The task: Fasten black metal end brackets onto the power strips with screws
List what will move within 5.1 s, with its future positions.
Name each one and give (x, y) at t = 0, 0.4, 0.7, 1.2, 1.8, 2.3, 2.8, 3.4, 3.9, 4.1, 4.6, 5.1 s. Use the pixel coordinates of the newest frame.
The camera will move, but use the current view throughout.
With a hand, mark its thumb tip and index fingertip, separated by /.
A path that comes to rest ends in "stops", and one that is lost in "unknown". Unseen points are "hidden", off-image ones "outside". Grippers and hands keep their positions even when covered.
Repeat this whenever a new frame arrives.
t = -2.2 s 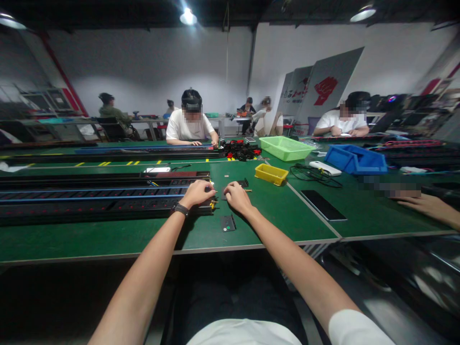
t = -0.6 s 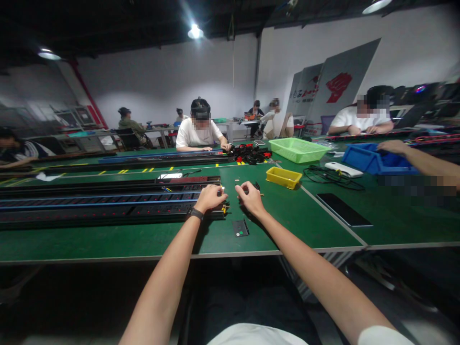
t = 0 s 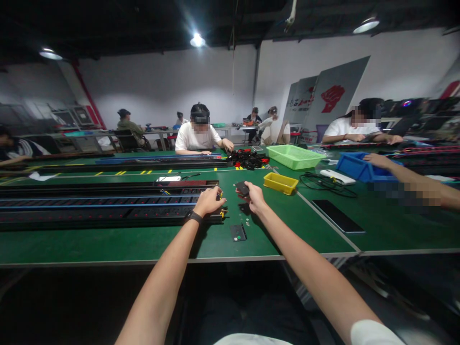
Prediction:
black metal end bracket: (242, 190) (234, 193) (232, 199) (229, 198) stops
right hand: (243, 178)/(241, 185) (238, 188)/(237, 194) (236, 192)/(235, 196) (231, 202)/(230, 200) (228, 203)/(225, 200) (227, 203)/(225, 200) (227, 201)/(225, 200) (224, 204)/(223, 200) stops

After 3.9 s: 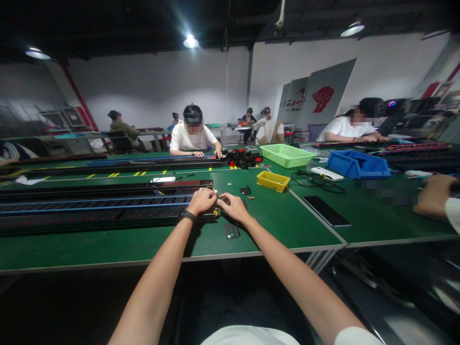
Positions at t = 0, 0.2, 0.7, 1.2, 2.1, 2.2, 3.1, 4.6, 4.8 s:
left hand: (215, 196)/(215, 199) (215, 196)/(215, 199) (215, 196)/(215, 201) (215, 196)/(214, 201) (215, 196)/(215, 201) (215, 196)/(215, 201) (216, 197)/(214, 201) (225, 203)/(216, 193) (224, 203)/(217, 194)

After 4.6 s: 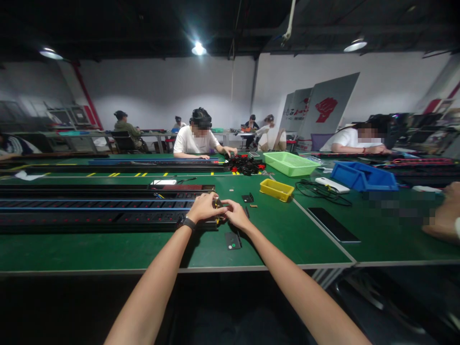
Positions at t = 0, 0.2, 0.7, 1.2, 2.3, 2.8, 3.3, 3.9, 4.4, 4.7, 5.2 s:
black metal end bracket with stickers: (233, 241) (233, 241) (233, 241) (233, 241) (233, 241) (233, 241) (233, 241) (234, 238) (236, 237) (234, 230) (234, 223)
left hand: (227, 210)/(218, 199) (226, 210)/(219, 200) (226, 210)/(219, 200) (227, 209)/(220, 199) (219, 196)/(217, 202) stops
right hand: (224, 213)/(218, 204) (225, 214)/(218, 204) (226, 213)/(219, 204) (227, 213)/(219, 204) (229, 213)/(221, 204) (247, 199)/(240, 196) (253, 204)/(245, 203) (233, 218)/(234, 225) (237, 228)/(231, 227) (237, 222)/(232, 220) (237, 220)/(233, 219)

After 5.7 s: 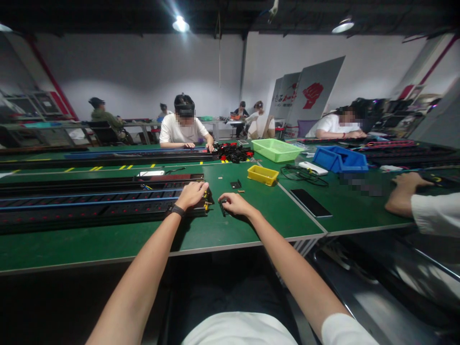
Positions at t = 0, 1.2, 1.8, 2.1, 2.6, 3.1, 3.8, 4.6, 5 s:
black metal end bracket with stickers: (223, 207) (217, 206) (216, 207) (218, 207) (218, 209) (217, 207) (216, 208) stops
left hand: (208, 184)/(205, 192) (208, 184)/(205, 191) (202, 206)/(201, 206) (202, 218)/(201, 208) (202, 219)/(201, 209) (205, 218)/(202, 207) (208, 220)/(206, 206) stops
right hand: (224, 205)/(219, 202) (217, 204)/(218, 205) (221, 208)/(218, 210) (225, 212)/(218, 201) (216, 211)/(218, 210) (218, 212)/(216, 209) (213, 211)/(212, 208) (212, 212)/(210, 209) (210, 212)/(208, 208)

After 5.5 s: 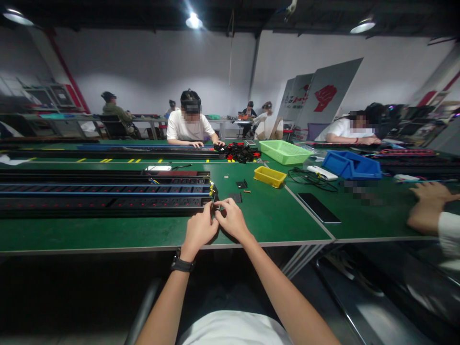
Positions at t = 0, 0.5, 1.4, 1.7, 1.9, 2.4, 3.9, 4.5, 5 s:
left hand: (214, 217)/(211, 204) (214, 217)/(212, 204) (214, 218)/(212, 204) (214, 218)/(211, 204) (214, 218)/(211, 204) (212, 218)/(210, 201) (214, 217)/(212, 203) (204, 214)/(198, 206) (204, 215)/(199, 205)

